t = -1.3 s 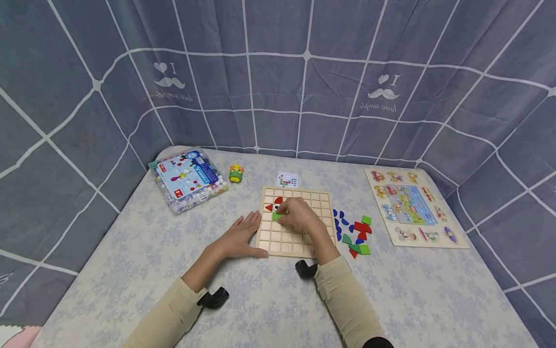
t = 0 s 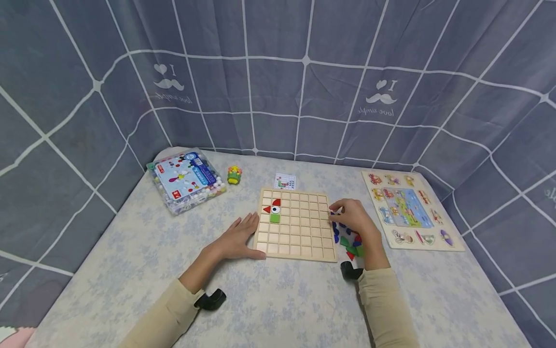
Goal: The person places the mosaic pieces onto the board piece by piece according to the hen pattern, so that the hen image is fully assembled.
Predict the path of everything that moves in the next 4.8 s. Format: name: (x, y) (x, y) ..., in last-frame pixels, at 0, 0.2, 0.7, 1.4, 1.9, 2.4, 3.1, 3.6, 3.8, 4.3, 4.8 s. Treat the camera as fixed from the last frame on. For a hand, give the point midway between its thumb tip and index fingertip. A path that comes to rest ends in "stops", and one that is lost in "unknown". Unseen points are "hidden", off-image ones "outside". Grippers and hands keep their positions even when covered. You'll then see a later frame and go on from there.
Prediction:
light green square tile: (363, 221) (363, 220) (363, 219) (362, 220) (362, 219) (362, 220) (359, 218) (349, 217) (343, 216) (319, 221) (297, 223)
right hand: (327, 214) (339, 214) (357, 219) (358, 221) (359, 222) (360, 223) (356, 220) (346, 219) (340, 218) (318, 221) (295, 224)

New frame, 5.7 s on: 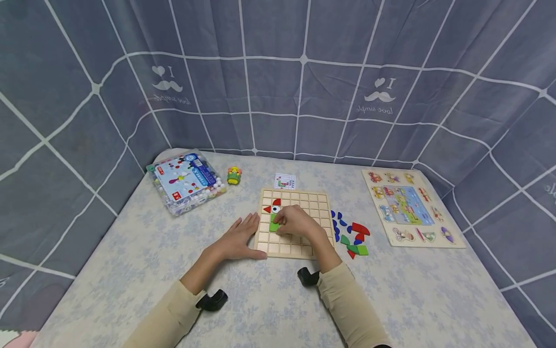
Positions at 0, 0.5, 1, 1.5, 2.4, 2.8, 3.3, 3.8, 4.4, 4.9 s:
right hand: (272, 229) (272, 230) (272, 230) (275, 230) (306, 232) (325, 235) (340, 242) (341, 237) stops

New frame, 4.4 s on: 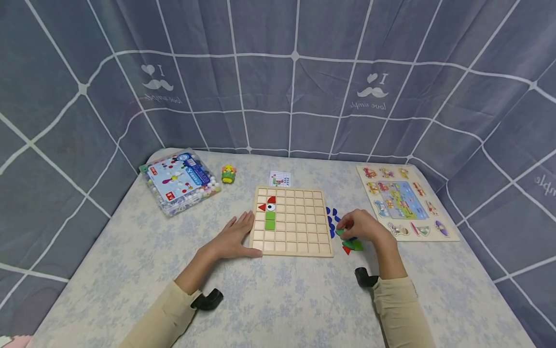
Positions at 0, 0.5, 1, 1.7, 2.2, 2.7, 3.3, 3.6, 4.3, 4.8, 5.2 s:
dark green quarter-circle tile: (340, 232) (340, 231) (340, 231) (326, 227) (303, 227) (279, 232) (268, 235) stops
right hand: (337, 234) (338, 235) (338, 233) (323, 229) (300, 230) (276, 235) (266, 239) stops

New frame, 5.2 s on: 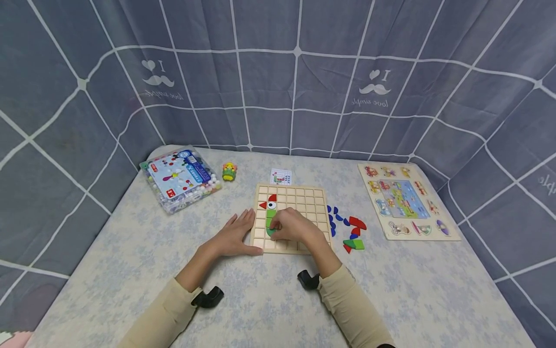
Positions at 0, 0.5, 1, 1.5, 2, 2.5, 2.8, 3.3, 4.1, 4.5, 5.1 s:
light green square tile: (359, 245) (359, 245) (359, 245) (359, 245) (359, 245) (359, 245) (359, 244) (357, 238) (356, 238) (353, 234) (336, 231)
right hand: (268, 236) (273, 234) (284, 236) (301, 234) (322, 234) (341, 238) (354, 246) (352, 242) (353, 241) (350, 236) (333, 232)

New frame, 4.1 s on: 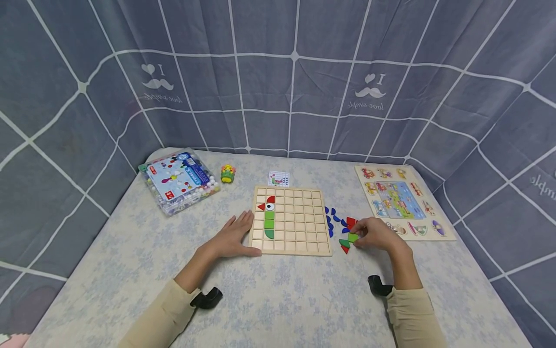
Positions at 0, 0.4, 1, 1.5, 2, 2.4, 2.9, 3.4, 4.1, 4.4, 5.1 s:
light green square tile: (354, 238) (350, 234) (333, 231) (315, 230) (301, 229) (289, 231) (280, 235) stops
right hand: (350, 241) (347, 237) (331, 233) (313, 232) (298, 232) (286, 234) (277, 238) (276, 237) (276, 238) (277, 237) (304, 238)

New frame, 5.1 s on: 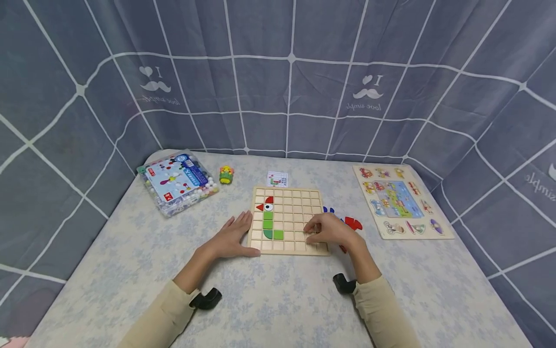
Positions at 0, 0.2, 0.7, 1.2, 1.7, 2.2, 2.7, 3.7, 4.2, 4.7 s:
small red triangle tile: (343, 248) (343, 248) (343, 248) (343, 248) (340, 245) (337, 246) (337, 245) (322, 238) (300, 236) (279, 243)
right hand: (303, 238) (315, 238) (337, 243) (340, 242) (336, 247) (335, 247) (335, 246) (320, 240) (298, 238) (278, 245)

